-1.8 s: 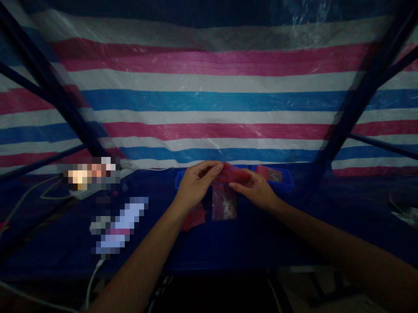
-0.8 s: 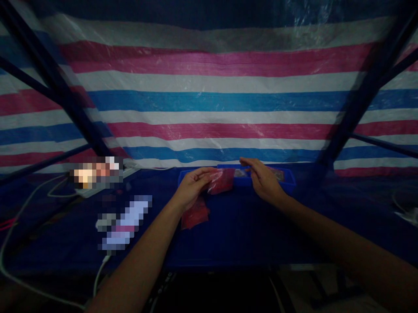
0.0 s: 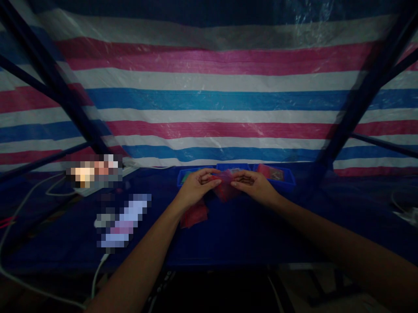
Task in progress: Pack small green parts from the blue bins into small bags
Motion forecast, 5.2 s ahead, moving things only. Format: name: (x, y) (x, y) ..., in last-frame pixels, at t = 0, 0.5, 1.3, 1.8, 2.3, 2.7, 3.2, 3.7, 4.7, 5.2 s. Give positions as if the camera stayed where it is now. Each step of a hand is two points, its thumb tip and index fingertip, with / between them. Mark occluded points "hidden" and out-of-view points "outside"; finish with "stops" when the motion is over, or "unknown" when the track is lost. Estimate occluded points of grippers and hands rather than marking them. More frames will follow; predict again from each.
small pink plastic bag with parts: (225, 186) (226, 186) (226, 179) (225, 183) (227, 183) (229, 180) (218, 189) (221, 191) (235, 169) (267, 152)
left hand: (221, 182)/(220, 173) (221, 188)/(221, 174) (226, 187)/(229, 182) (222, 180)/(224, 172) (221, 182)/(220, 175) (218, 179)/(220, 176) (216, 175)/(221, 181) (223, 188)/(223, 170) (220, 181)/(218, 170) (219, 183)/(223, 174)
right hand: (233, 186)/(232, 179) (233, 186)/(233, 182) (233, 181)/(229, 182) (234, 182)/(234, 178) (236, 180)/(237, 179) (238, 182)/(235, 178) (229, 203)/(227, 195) (233, 188)/(229, 175) (243, 169)/(245, 165) (275, 152)/(274, 150)

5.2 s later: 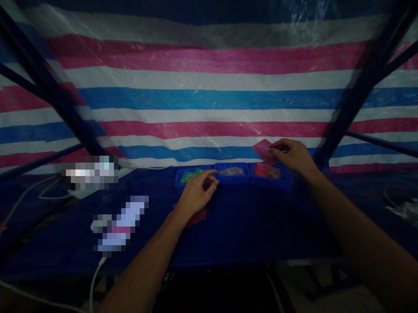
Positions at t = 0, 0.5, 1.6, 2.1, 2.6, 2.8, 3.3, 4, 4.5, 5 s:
small pink plastic bag with parts: (265, 151) (268, 153) (268, 172) stops
small pink plastic bag with parts: (197, 217) (197, 217) (197, 217) (197, 217) (196, 207) (195, 208) (220, 192) (215, 179) (222, 187) (231, 179)
left hand: (217, 183)/(221, 173) (218, 183)/(222, 174) (217, 184)/(223, 175) (217, 185)/(222, 179) (206, 210)/(203, 199) (204, 213)/(205, 202) (226, 186)/(231, 189) (218, 175)/(220, 176) (220, 189)/(221, 181) (230, 194)/(227, 184)
right hand: (273, 151)/(272, 149) (271, 152)/(274, 147) (275, 159)/(275, 160) unknown

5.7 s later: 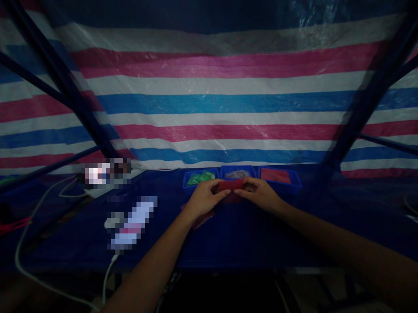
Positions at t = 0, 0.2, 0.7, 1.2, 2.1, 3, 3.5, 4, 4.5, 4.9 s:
small pink plastic bag with parts: (231, 189) (232, 188) (236, 188) (232, 182) (282, 152) (267, 172) (277, 174) stops
small pink plastic bag with parts: (201, 220) (201, 220) (201, 220) (201, 220) (201, 220) (201, 220) (203, 210) (221, 198) (234, 183) (233, 187)
left hand: (232, 192)/(233, 186) (230, 190)/(230, 176) (229, 195)/(238, 184) (228, 184)/(226, 185) (229, 184)/(229, 180) (231, 188)/(233, 186) (213, 219)/(210, 207) (223, 195)/(227, 193) (232, 181)/(232, 172) (224, 182)/(228, 180)
right hand: (236, 193)/(234, 187) (237, 193)/(235, 188) (240, 187)/(239, 177) (248, 172)/(240, 185) (279, 151)/(280, 148) (259, 172)/(265, 176) (255, 173)/(255, 171) (240, 197)/(234, 187) (242, 184)/(239, 181) (244, 186)/(239, 179)

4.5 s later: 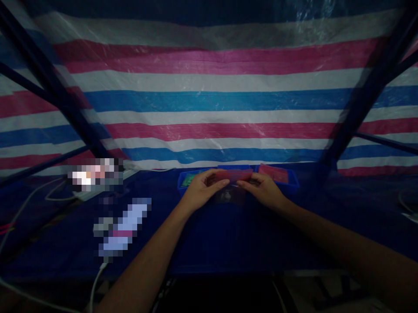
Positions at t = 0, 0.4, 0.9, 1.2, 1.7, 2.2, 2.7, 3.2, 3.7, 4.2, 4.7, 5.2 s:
small pink plastic bag with parts: (231, 184) (229, 188) (230, 194) (232, 196) (234, 186) (231, 190) (235, 188) (232, 187) (235, 188) (237, 188) (276, 152) (266, 169)
left hand: (228, 182)/(229, 172) (220, 183)/(225, 181) (224, 185)/(224, 184) (227, 189)/(226, 176) (228, 188)/(227, 187) (228, 189)/(228, 186) (228, 190)/(225, 179) (240, 200)/(237, 187) (231, 188)/(232, 184) (232, 188)/(228, 179) (231, 188)/(231, 179) (235, 203)/(242, 197)
right hand: (239, 184)/(236, 181) (241, 186)/(235, 179) (244, 183)/(237, 176) (238, 188)/(236, 179) (236, 192)/(236, 177) (238, 190)/(236, 179) (238, 189)/(238, 177) (237, 186)/(236, 176) (238, 187)/(237, 180) (240, 187)/(237, 179) (274, 153)/(276, 151) (270, 170)/(267, 167)

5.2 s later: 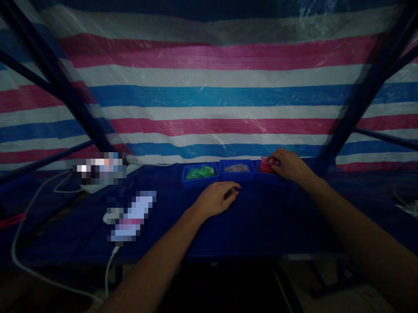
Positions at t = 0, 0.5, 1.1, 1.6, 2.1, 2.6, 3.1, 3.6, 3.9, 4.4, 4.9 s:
stack of pink plastic bags: (266, 168) (266, 168) (279, 170) (268, 180) (241, 177) (233, 192) (235, 195) (234, 194) (234, 195) (236, 197) (236, 199)
blue plastic bin: (270, 176) (270, 176) (280, 175) (271, 184) (244, 175) (238, 171) (232, 164) (230, 166) (229, 165) (234, 164) (233, 163)
left hand: (237, 195)/(243, 189) (235, 197)/(242, 193) (235, 196)/(241, 193) (240, 188)/(244, 182) (240, 199)/(242, 190) (237, 196)/(247, 178) (241, 197)/(248, 178) (239, 198)/(247, 178) (241, 198)/(249, 177) (240, 198)/(246, 183) (236, 201)/(247, 188)
right hand: (270, 164)/(267, 161) (261, 169)/(264, 173) (298, 183)/(289, 164) (294, 189)/(274, 158) (257, 185)/(254, 147) (243, 187)/(256, 144) (238, 186)/(248, 146) (239, 184)/(247, 147) (238, 186)/(245, 148) (238, 188)/(244, 149) (241, 189)/(243, 152)

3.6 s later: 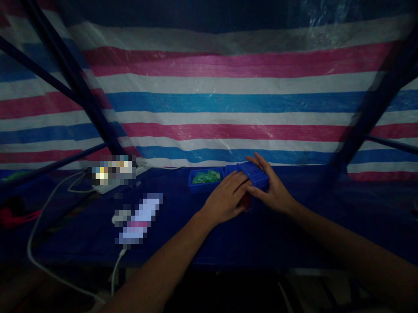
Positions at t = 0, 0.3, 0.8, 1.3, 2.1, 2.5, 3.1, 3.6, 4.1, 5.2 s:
stack of pink plastic bags: (246, 202) (245, 203) (246, 204) (245, 206) (247, 203) (247, 203) (245, 202) (222, 204) (220, 201) (198, 203)
blue plastic bin: (253, 177) (252, 178) (254, 178) (255, 178) (280, 173) (289, 177) (280, 174) (283, 174) (289, 172) (289, 172)
blue plastic bin: (231, 170) (231, 170) (231, 170) (231, 170) (231, 170) (231, 170) (231, 170) (231, 170) (231, 170) (267, 188)
bunch of small clear packets: (245, 173) (245, 173) (245, 173) (245, 173) (245, 173) (245, 173) (245, 173) (245, 173) (245, 173) (265, 187)
left hand: (246, 204)/(256, 184) (248, 204)/(258, 183) (248, 204)/(254, 189) (244, 207)/(255, 194) (244, 211)/(251, 200) (253, 227)/(257, 200) (250, 229)/(249, 201) (208, 218)/(224, 205) (228, 212)/(223, 195) (232, 195)/(241, 186)
right hand: (247, 190)/(256, 153) (246, 193)/(254, 154) (246, 194)/(253, 155) (250, 195)/(252, 158) (284, 155)/(282, 150) (287, 156)/(283, 161) (270, 185)/(265, 167) (297, 185)/(284, 179) (266, 182)/(260, 171) (281, 193)/(268, 160)

